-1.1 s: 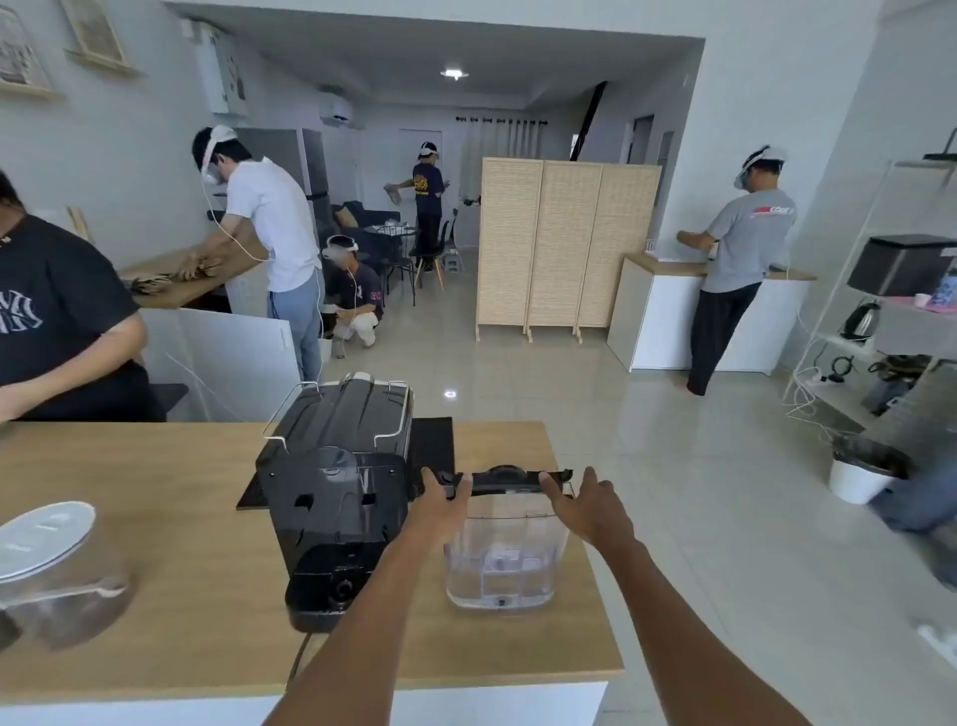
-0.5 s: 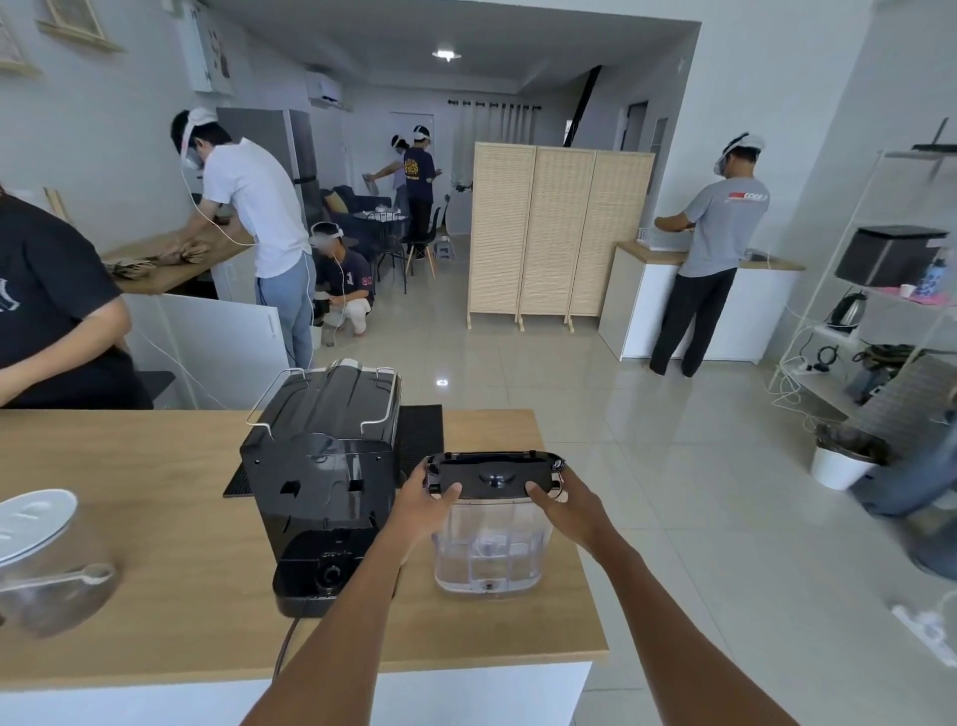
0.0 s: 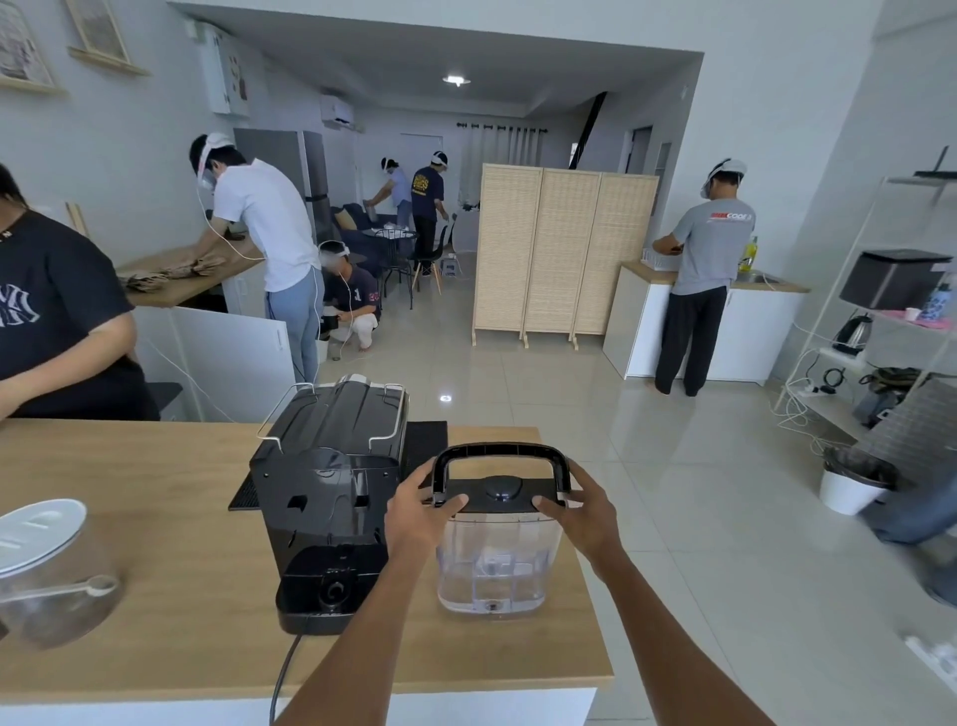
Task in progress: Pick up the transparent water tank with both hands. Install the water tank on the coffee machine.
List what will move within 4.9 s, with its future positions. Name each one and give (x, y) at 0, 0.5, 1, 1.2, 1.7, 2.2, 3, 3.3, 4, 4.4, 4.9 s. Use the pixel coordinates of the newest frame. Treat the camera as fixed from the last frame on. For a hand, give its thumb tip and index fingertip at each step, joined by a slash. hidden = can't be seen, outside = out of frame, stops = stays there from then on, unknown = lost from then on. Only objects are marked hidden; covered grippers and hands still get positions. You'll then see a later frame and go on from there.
transparent water tank with black lid: (496, 545) (498, 544) (498, 544) (498, 544) (498, 545) (499, 542) (488, 547) (458, 538) (335, 526) (304, 516) (303, 529)
left hand: (469, 499)/(436, 461) (463, 500)/(447, 464) (467, 470)/(447, 463) (465, 484)/(447, 469) (467, 511)/(445, 468) (464, 531)/(449, 472) (456, 526)/(427, 465) (411, 515)/(383, 448) (291, 501)/(269, 433) (262, 488)/(244, 428) (269, 503)/(251, 444)
right hand: (534, 503)/(558, 462) (551, 463)/(559, 455) (543, 465)/(561, 459) (544, 484)/(560, 466) (538, 511)/(560, 472) (526, 547)/(553, 472) (523, 542)/(543, 471) (496, 522)/(519, 445) (378, 499)/(421, 431) (342, 491)/(389, 427) (346, 503)/(389, 442)

